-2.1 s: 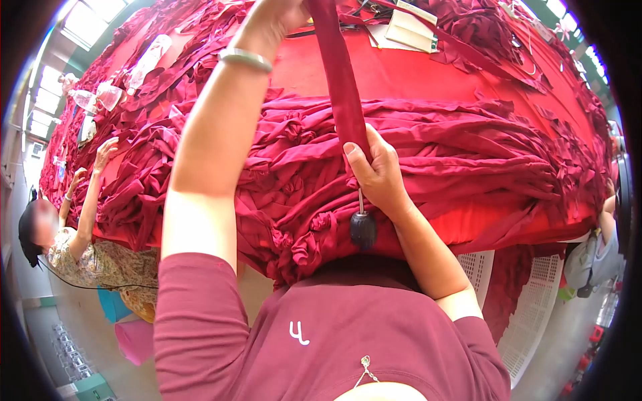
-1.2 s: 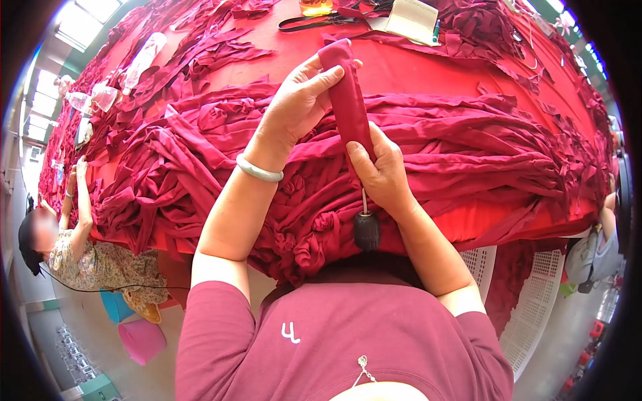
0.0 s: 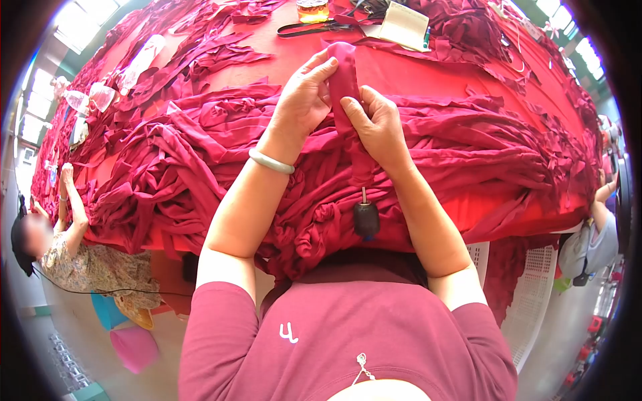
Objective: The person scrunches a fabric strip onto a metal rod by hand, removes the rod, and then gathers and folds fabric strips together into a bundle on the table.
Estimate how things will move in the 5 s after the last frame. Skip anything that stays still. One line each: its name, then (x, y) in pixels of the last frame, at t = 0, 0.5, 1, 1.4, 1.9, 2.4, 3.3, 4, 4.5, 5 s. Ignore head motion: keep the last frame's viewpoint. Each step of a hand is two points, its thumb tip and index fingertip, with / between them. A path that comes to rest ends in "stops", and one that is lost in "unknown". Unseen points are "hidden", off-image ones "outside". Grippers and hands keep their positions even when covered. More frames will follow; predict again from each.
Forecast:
dark red fabric strip: (348, 115) (344, 108) (347, 115) (345, 107) (346, 104) (345, 101) (346, 119) (347, 96) (348, 98) (351, 114)
left hand: (332, 62)/(337, 50) (331, 75)/(325, 49) (328, 73)/(349, 68) (315, 37)/(345, 40) (319, 42)/(346, 43) (323, 46)/(343, 44) (325, 51)/(328, 44) (324, 58)/(320, 42) (330, 64)/(319, 38) (332, 67)/(321, 40)
right hand: (344, 101)/(345, 107) (345, 119)/(342, 119) (347, 137)/(348, 139) (349, 139)/(343, 136) (352, 151)/(357, 152) (342, 108)/(335, 108) (344, 97)/(343, 99) (347, 102)/(354, 109) (354, 122)/(365, 129) (347, 77)/(357, 92)

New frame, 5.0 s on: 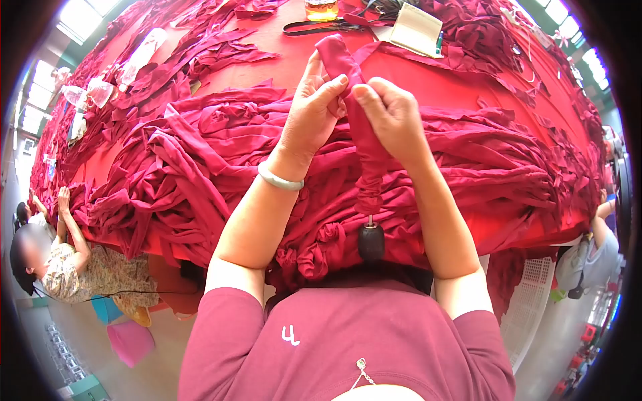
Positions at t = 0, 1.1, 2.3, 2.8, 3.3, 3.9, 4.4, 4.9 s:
dark red fabric strip: (363, 130) (359, 143) (362, 157) (364, 174) (359, 148) (357, 144) (360, 147) (358, 142)
left hand: (344, 78)/(333, 46) (345, 75)/(350, 68) (336, 70)/(339, 69) (356, 178)/(349, 188) (351, 80)/(355, 83) (347, 74)/(351, 76) (347, 79)/(348, 83) (347, 82)/(348, 89)
right hand: (361, 90)/(370, 106) (356, 119)/(361, 125) (363, 131)/(375, 146) (375, 172)/(382, 186) (358, 94)/(361, 109) (359, 102)/(365, 119) (363, 109)/(376, 127) (349, 68)/(356, 83)

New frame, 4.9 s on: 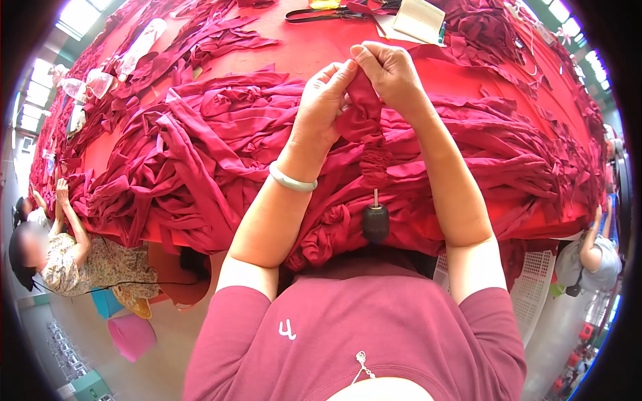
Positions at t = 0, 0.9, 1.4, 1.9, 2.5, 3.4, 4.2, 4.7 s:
dark red fabric strip: (363, 122) (364, 132) (368, 78) (439, 43) (404, 78) (408, 87) hidden hidden
dark red fabric strip: hidden hidden hidden hidden hidden hidden (408, 32) (344, 40)
left hand: (352, 63)/(353, 70) (356, 65)/(362, 67) (360, 31)/(370, 34) (342, 52)/(336, 56) (376, 78)/(370, 74) (347, 69)/(347, 71) (326, 60)/(327, 63) (323, 16)/(321, 9)
right hand: (354, 50)/(361, 65) (366, 81)/(379, 95) outside/(383, 10) (567, 63)/(570, 71) (433, 69)/(436, 53) (497, 62)/(501, 49) (497, 23)/(500, 25) (356, 71)/(348, 66)

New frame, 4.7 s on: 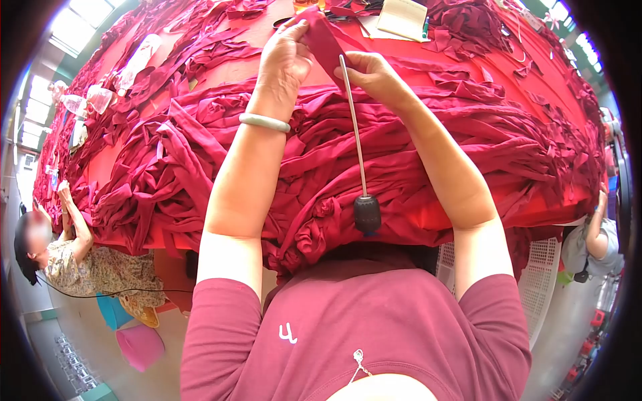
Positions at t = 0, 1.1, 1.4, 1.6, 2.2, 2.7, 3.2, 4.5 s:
dark red fabric strip: (324, 42) (332, 63) (343, 59) (338, 55) (340, 65) (339, 62) (344, 64) (357, 62)
left hand: (302, 22)/(300, 15) (339, 75)/(343, 76) (337, 60)/(336, 62) (333, 62)/(331, 61) (332, 63)/(333, 67) (338, 62)/(338, 65) (331, 64)/(337, 64) (354, 97)/(363, 111)
right hand: (337, 71)/(330, 66) (344, 76)/(350, 80) (347, 61)/(355, 63) (347, 58)/(354, 62) (339, 54)/(349, 70) (341, 53)/(353, 71) (343, 78)/(351, 88) (385, 36)/(390, 43)

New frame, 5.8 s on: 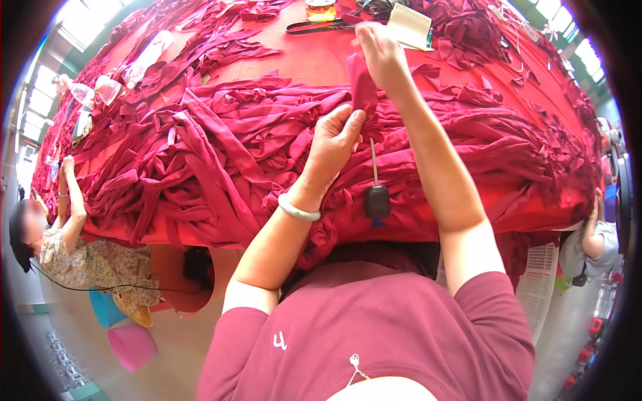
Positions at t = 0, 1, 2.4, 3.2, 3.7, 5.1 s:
left hand: (363, 116)/(368, 118) (362, 120)/(358, 137) (339, 87)/(353, 84) (344, 86)/(345, 90) (354, 91)/(354, 90) (334, 96)/(347, 95)
right hand: (360, 28)/(359, 30) (349, 67)/(353, 55) (356, 77)/(367, 45) (363, 63)/(370, 82) (366, 80)/(369, 90) (359, 106)/(358, 94)

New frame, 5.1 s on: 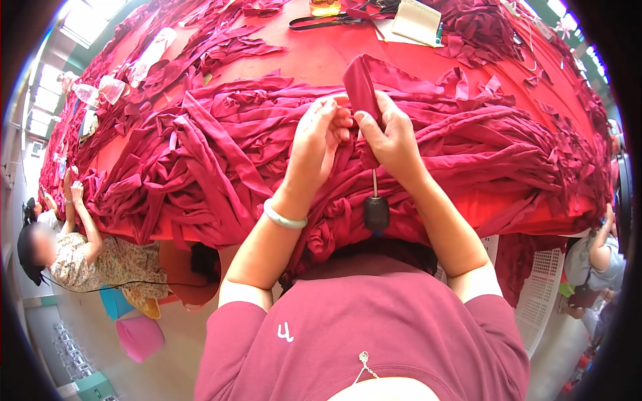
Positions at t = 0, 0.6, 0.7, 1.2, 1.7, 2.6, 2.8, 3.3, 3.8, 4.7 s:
dark red fabric strip: (363, 100) (365, 117) (366, 121) (360, 102) (363, 132) (363, 135) (361, 134) (367, 142) (366, 136) (366, 135)
left hand: (334, 102)/(347, 100) (356, 66)/(360, 57) (360, 82)/(365, 73) (334, 70)/(344, 78) (346, 106)/(349, 113) (344, 73)/(349, 74) (345, 58)/(348, 61) (351, 131)/(352, 140) (343, 60)/(351, 64) (348, 63)/(353, 65)
right hand: (359, 113)/(359, 100) (377, 90)/(379, 100) (375, 66)/(372, 80) (357, 114)/(353, 105) (351, 77)/(352, 80) (355, 102)/(364, 104) (353, 101)/(361, 106) (373, 134)/(381, 144) (359, 73)/(351, 83) (354, 79)/(366, 92)

